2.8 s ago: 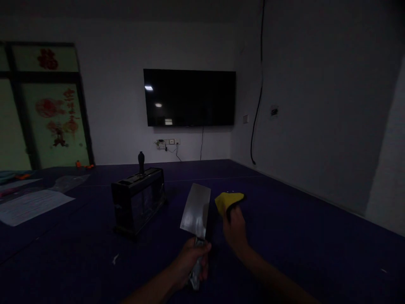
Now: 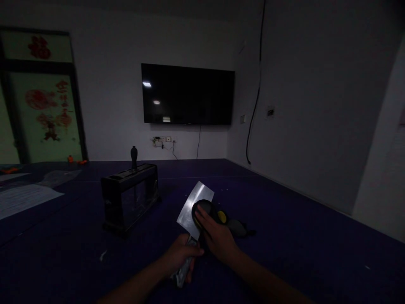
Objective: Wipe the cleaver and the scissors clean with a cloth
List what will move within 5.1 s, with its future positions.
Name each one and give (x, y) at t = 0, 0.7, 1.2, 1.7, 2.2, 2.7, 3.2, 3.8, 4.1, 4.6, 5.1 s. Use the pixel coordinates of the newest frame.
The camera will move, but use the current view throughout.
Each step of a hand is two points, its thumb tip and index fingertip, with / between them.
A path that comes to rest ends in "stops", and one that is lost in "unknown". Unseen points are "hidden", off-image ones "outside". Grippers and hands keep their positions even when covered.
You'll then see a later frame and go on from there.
left hand: (204, 250)/(200, 249) (204, 248)/(200, 248) (203, 252)/(200, 251) (203, 251)/(200, 250) (203, 254)/(199, 251) (202, 252)/(199, 250) (203, 255)/(199, 252) (203, 253)/(199, 251) (203, 254)/(199, 250) (204, 253)/(200, 251) (203, 259)/(200, 255)
right hand: (209, 234)/(194, 213) (208, 240)/(190, 220) (211, 231)/(198, 209) (210, 231)/(198, 210) (210, 228)/(201, 207) (209, 231)/(198, 209) (210, 226)/(202, 205) (210, 231)/(198, 210) (212, 227)/(203, 205) (211, 227)/(203, 206) (213, 224)/(208, 202)

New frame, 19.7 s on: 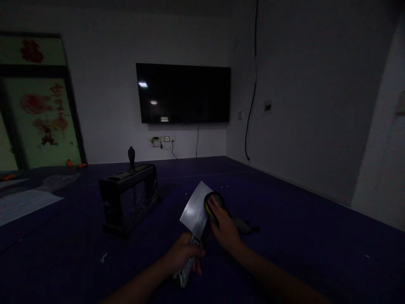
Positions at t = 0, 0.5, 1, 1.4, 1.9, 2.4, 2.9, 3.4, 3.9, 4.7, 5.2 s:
right hand: (213, 220)/(207, 202) (214, 219)/(208, 201) (215, 219)/(208, 201) (216, 220)/(209, 201) (216, 218)/(210, 200) (217, 217)/(213, 198) (216, 217)/(212, 198) (216, 219)/(208, 204) (211, 232)/(195, 219) (211, 231)/(198, 212) (212, 232)/(197, 212)

